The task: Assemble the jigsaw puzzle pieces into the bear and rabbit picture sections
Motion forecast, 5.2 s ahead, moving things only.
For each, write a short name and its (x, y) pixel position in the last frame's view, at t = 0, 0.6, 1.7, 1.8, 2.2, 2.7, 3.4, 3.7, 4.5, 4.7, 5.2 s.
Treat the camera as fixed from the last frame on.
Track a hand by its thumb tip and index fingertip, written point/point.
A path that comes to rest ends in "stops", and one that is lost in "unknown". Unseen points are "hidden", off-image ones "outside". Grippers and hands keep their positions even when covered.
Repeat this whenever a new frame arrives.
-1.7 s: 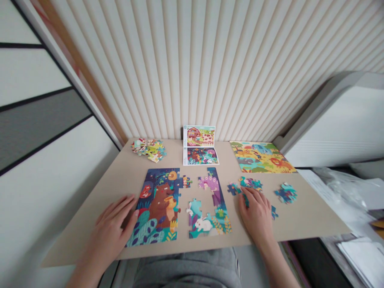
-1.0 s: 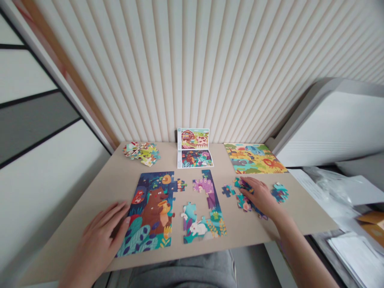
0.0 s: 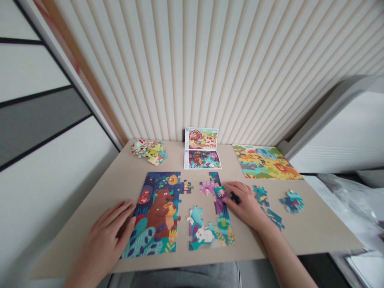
teal puzzle piece with pink and purple patches: (221, 192) (222, 194) (209, 200) (208, 201) (208, 201) (208, 201) (207, 201) (208, 203) (214, 197) stops
right hand: (225, 198)/(223, 187) (222, 201)/(221, 185) (218, 206)/(211, 194) (218, 206)/(212, 195) (216, 207)/(210, 197) (214, 209)/(209, 196) (215, 210)/(209, 194) (217, 211)/(209, 195) (222, 205)/(217, 190) (222, 206)/(217, 191) (220, 208)/(215, 194)

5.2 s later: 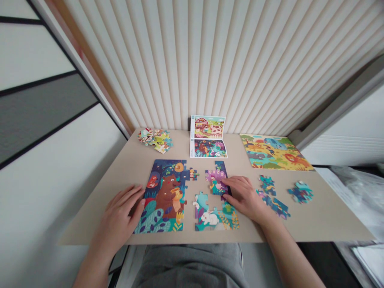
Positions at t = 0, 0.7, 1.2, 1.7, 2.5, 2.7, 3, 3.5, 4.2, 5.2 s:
teal puzzle piece with pink and purple patches: (218, 187) (247, 170) stops
pink and teal bird-body puzzle piece: (259, 196) (259, 196) (259, 196) (259, 196) (254, 198) (254, 198) (253, 197) (215, 191) (212, 187) (212, 189)
right hand: (225, 195)/(221, 181) (251, 174)/(250, 167) (247, 192)/(248, 179) (263, 206)/(260, 192) (256, 201)/(253, 185) (255, 207)/(252, 189) (256, 204)/(254, 188) (228, 195)/(215, 183) (218, 193)/(211, 178) (226, 196)/(220, 188)

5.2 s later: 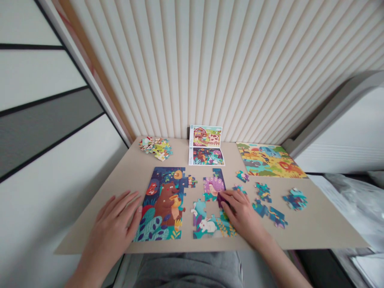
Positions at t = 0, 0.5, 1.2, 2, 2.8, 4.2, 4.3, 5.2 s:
dark blue puzzle piece with orange marking: (262, 190) (262, 190) (262, 190) (262, 190) (262, 190) (232, 179) (221, 174) (204, 173)
left hand: (142, 209)/(145, 197) (209, 214)/(212, 203) (133, 217)/(137, 202) (135, 218)/(142, 202) (135, 216)/(142, 201) (134, 220)/(140, 204) stops
right hand: (224, 202)/(218, 195) (221, 203)/(215, 195) (249, 231)/(243, 223) (251, 234)/(243, 226) (265, 199)/(267, 187) (233, 185)/(230, 170) (222, 180)/(219, 167) (234, 169)/(228, 166)

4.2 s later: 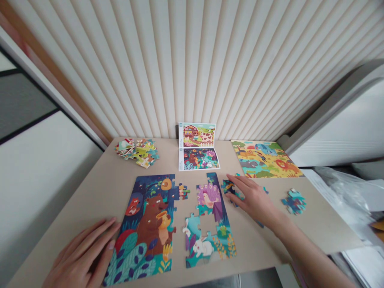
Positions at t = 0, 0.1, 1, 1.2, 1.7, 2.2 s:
dark blue puzzle piece with orange marking: (229, 186) (216, 181) (197, 179) stops
right hand: (230, 193)/(226, 176) (218, 188)/(214, 173) (231, 173)/(224, 169) (245, 174)/(242, 172) (239, 183)/(237, 171) (240, 182)/(236, 170)

